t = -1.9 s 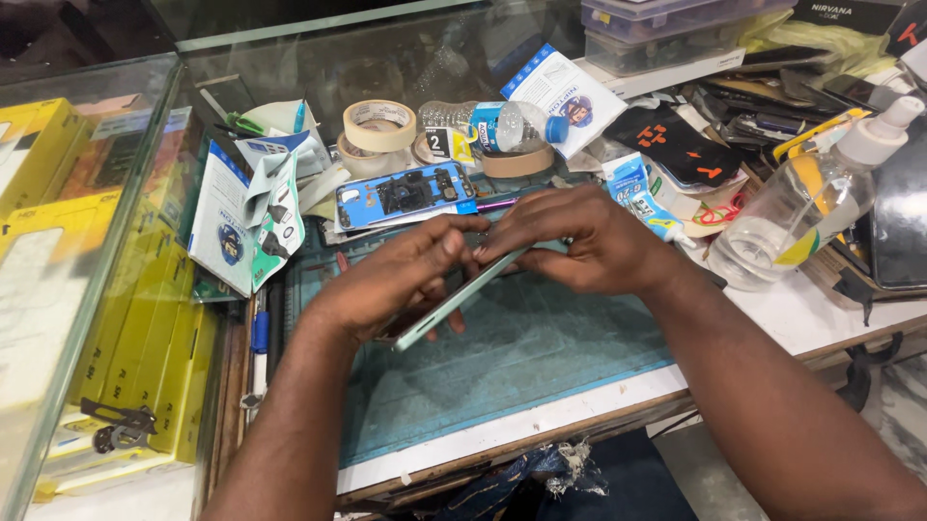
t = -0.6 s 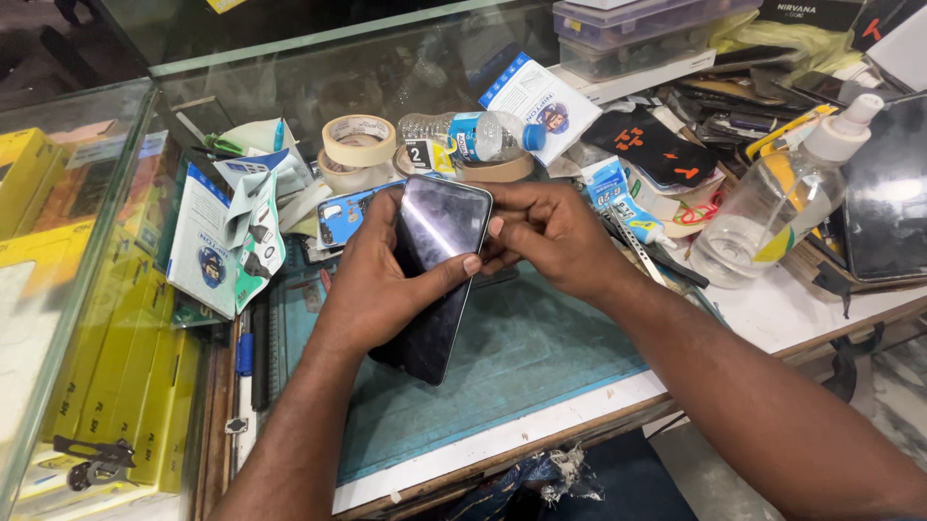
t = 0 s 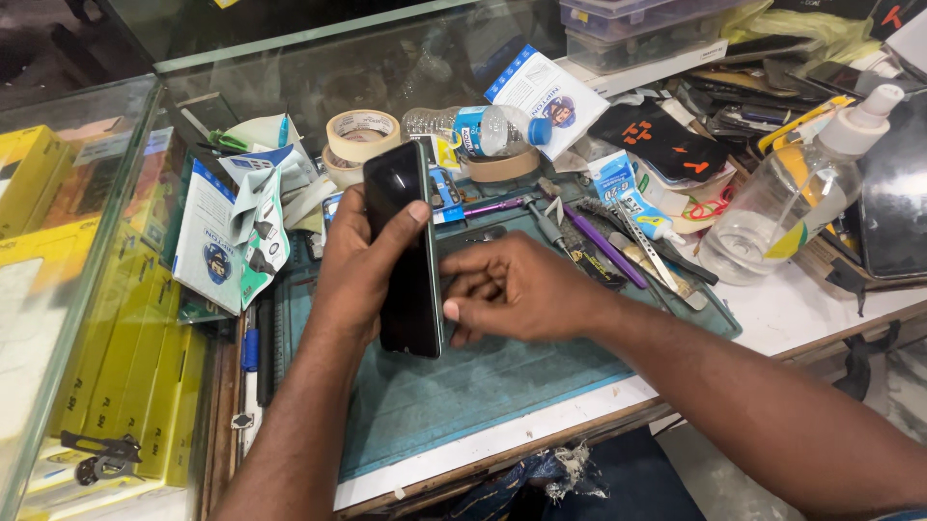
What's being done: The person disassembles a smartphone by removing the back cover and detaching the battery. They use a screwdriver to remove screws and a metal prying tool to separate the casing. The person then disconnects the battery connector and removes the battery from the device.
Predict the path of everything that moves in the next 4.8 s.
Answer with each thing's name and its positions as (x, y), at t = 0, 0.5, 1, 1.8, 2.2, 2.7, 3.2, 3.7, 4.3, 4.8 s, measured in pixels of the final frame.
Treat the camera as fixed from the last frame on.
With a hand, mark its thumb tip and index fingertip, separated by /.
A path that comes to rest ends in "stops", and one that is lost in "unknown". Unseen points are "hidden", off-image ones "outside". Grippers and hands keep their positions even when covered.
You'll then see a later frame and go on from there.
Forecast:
smartphone with black screen: (406, 249) (384, 229) (384, 230) (396, 235) (407, 241) (419, 256) (438, 272) (446, 277) (447, 293) (473, 355)
left hand: (420, 207)/(402, 185) (412, 198)/(356, 170) (422, 203)/(349, 171) (435, 212)/(370, 171) (442, 220)/(382, 180) (454, 230)/(404, 180) (479, 250)/(430, 200) (495, 279)/(427, 203) (490, 307)/(448, 224) (498, 401)/(495, 285)
right hand: (451, 309)/(426, 286) (457, 319)/(426, 295) (459, 318)/(430, 299) (463, 320)/(467, 318) (460, 309)/(465, 315) (463, 287)/(449, 272) (476, 255)/(455, 169) (500, 225)/(469, 193) (535, 204)/(505, 187) (666, 287)/(663, 272)

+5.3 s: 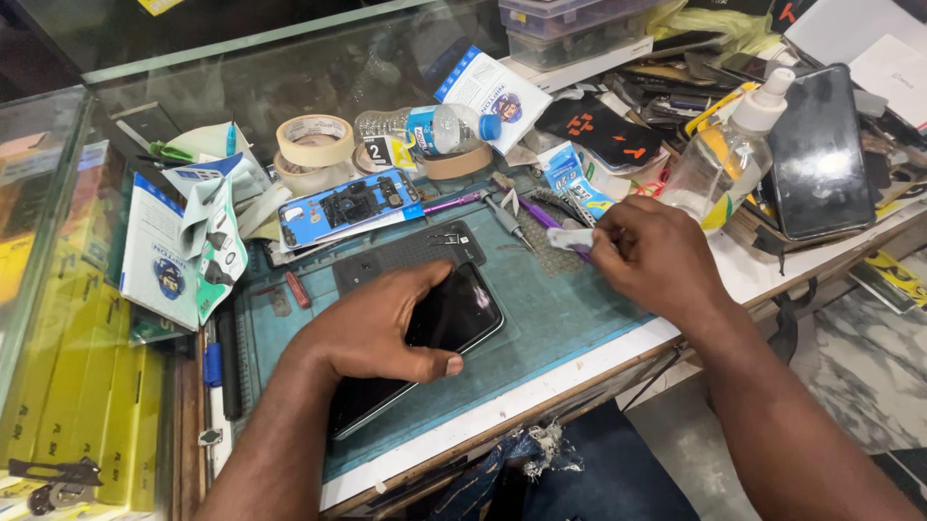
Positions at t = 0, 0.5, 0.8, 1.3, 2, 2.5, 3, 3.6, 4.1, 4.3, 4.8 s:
smartphone with black screen: (427, 342) (429, 341) (442, 335) (461, 325) (461, 326) (473, 326) (475, 330) (474, 333) (474, 331) (475, 347) (459, 325)
thin flat metal prying tool: (574, 240) (587, 251) (583, 280) (574, 312) (566, 310) (550, 283) (511, 266) (514, 271) (505, 272) (521, 279) (541, 282)
left hand: (456, 366)/(459, 286) (461, 357)/(459, 282) (474, 363)/(454, 287) (483, 362)/(458, 279) (484, 364)/(458, 285) (484, 362)/(465, 294) (481, 366)/(462, 295) (493, 384)/(473, 292) (487, 377)/(471, 286) (492, 385)/(476, 300) (441, 349)/(447, 304)
right hand: (597, 239)/(606, 235) (595, 267)/(601, 219) (565, 298)/(539, 291) (544, 319)/(543, 310) (540, 318)/(539, 302) (526, 291)/(525, 279) (522, 298)/(508, 268) (531, 296)/(510, 273) (533, 299)/(514, 283) (520, 307)/(513, 288) (541, 303)/(548, 293)

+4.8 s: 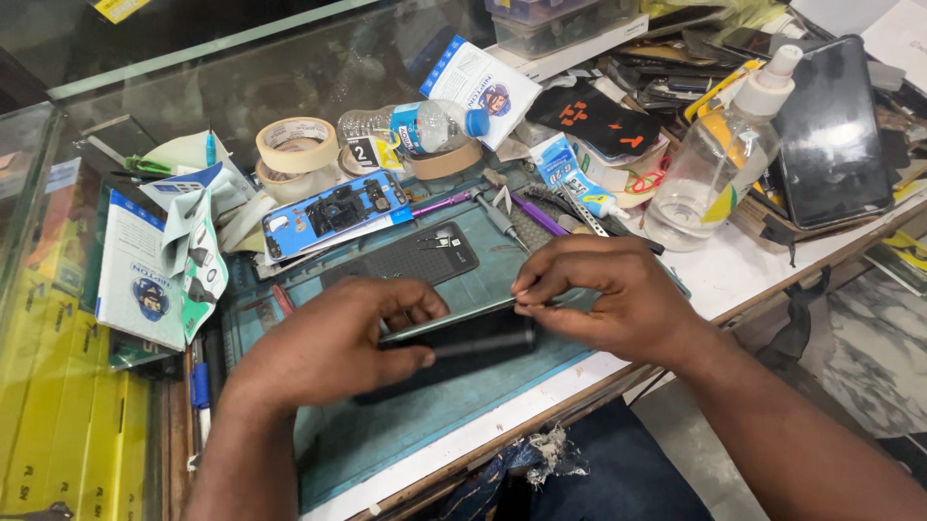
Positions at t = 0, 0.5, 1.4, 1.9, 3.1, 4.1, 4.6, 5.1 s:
smartphone with black screen: (449, 340) (466, 299) (448, 302) (441, 305) (424, 297) (404, 302) (388, 302) (403, 308)
thin flat metal prying tool: (527, 304) (601, 284) (532, 296) hidden (453, 290) (395, 306) (368, 290) (482, 273)
left hand: (431, 366)/(438, 317) (427, 340)/(439, 229) (424, 318)/(417, 292) (431, 324)/(433, 302) (434, 323)/(442, 300) (434, 336)/(441, 309) (428, 325)/(434, 264) (398, 307)/(397, 261)
right hand: (534, 314)/(541, 304) (561, 282)/(574, 278) (541, 303)/(523, 286) (519, 313)/(501, 285) (450, 290)/(449, 254) (426, 300)/(398, 272) (404, 300)/(382, 263) (452, 250)/(458, 227)

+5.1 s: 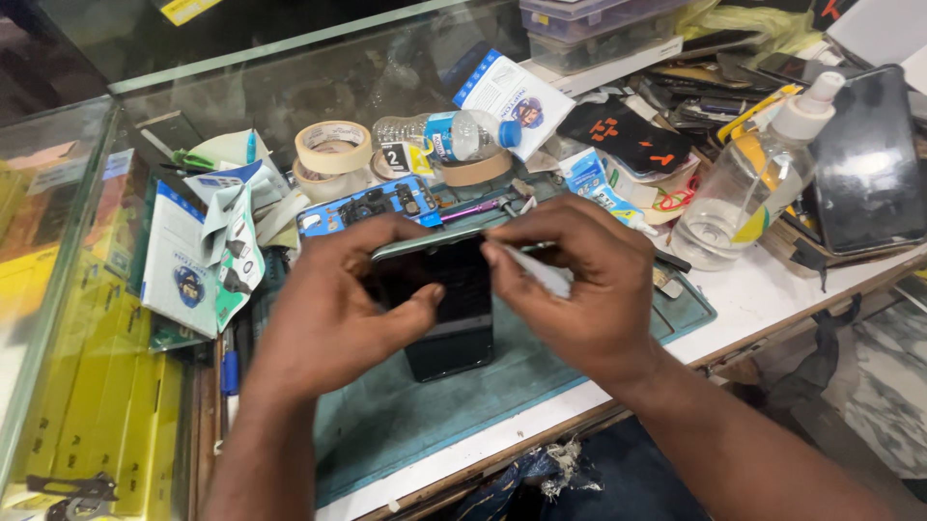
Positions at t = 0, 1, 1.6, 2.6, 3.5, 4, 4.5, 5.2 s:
smartphone with black screen: (439, 304) (516, 269) (530, 284) (445, 274) (377, 275) (423, 321) (424, 361) (419, 360)
gray-green phone housing frame: hidden hidden hidden hidden hidden (437, 326) (440, 361) (444, 362)
thin flat metal prying tool: (533, 269) (570, 267) (566, 287) (584, 215) (568, 216) stops
left hand: (434, 303)/(435, 258) (562, 294)/(503, 246) (571, 305)/(522, 233) (494, 273)/(442, 211) (431, 278)/(387, 212) (134, 301)/(415, 208) (424, 299)/(415, 254) (420, 372)/(405, 301)
right hand: (494, 249)/(502, 226) (574, 267)/(542, 227) (557, 275)/(522, 232) (587, 226)/(571, 171) (481, 360)/(413, 320) (519, 367)/(472, 303) (513, 389)/(469, 307) (511, 401)/(462, 302)

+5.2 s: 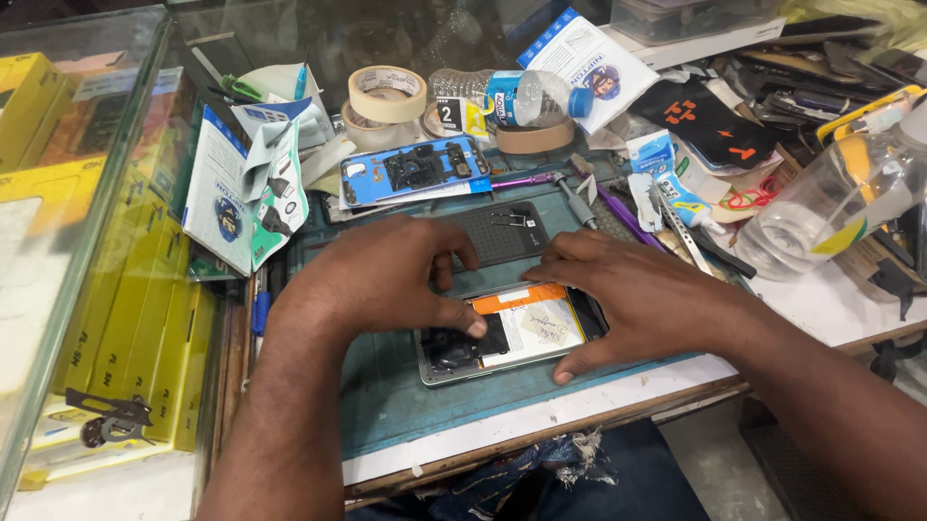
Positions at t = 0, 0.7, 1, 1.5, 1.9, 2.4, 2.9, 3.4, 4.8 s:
smartphone with black screen: (504, 333) (515, 330) (522, 324) (523, 322) (490, 345) stops
gray-green phone housing frame: (500, 334) (510, 330) (517, 324) (520, 320) (518, 317) (515, 307) (490, 314) (473, 322) (463, 333)
left hand: (477, 342)/(465, 265) (470, 377)/(470, 281) (452, 404)/(472, 277) (451, 401)/(468, 273) (461, 390)/(470, 275) (467, 394)/(470, 279) (464, 394)/(463, 270) (466, 401)/(460, 288) (457, 403)/(462, 298)
right hand: (567, 386)/(523, 275) (561, 378)/(526, 264) (562, 374)/(533, 259) (557, 371)/(530, 254) (556, 375)/(532, 250) (556, 297)/(555, 281) (532, 319)/(521, 321) (486, 333)/(477, 317) (471, 334)/(469, 332)

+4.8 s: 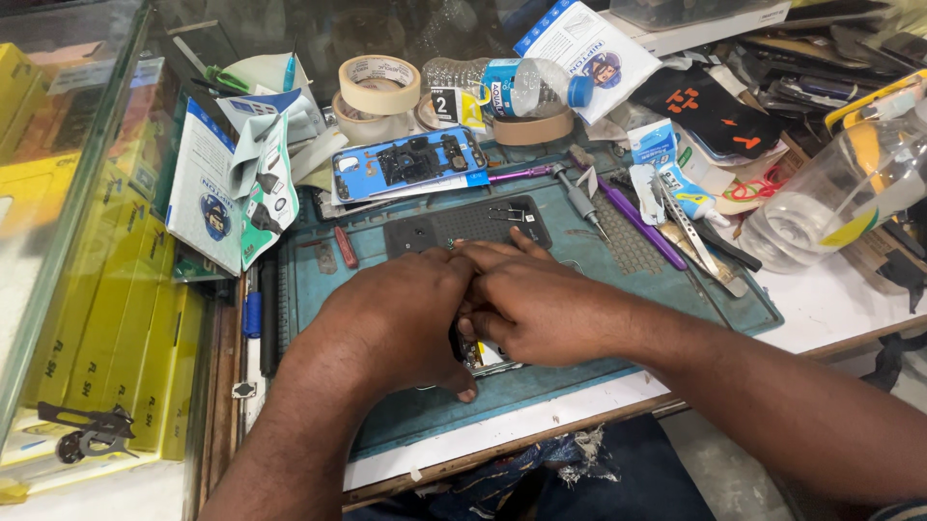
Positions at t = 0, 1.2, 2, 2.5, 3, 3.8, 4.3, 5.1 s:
gray-green phone housing frame: (463, 333) (468, 332) (466, 334) (471, 333) (471, 334) (488, 314) (497, 253) (476, 228)
left hand: (459, 405)/(461, 296) (461, 405)/(465, 289) (467, 405)/(467, 283) (463, 407)/(461, 282) (463, 406)/(463, 281) (460, 394)/(455, 284) (447, 326)/(450, 209) (429, 283)/(437, 172)
right hand: (471, 333)/(469, 330) (479, 334)/(472, 333) (483, 336)/(478, 332) (489, 331)/(486, 340) (484, 325)/(479, 328) (485, 293)/(490, 294) (550, 305)/(498, 203) (524, 264)/(481, 177)

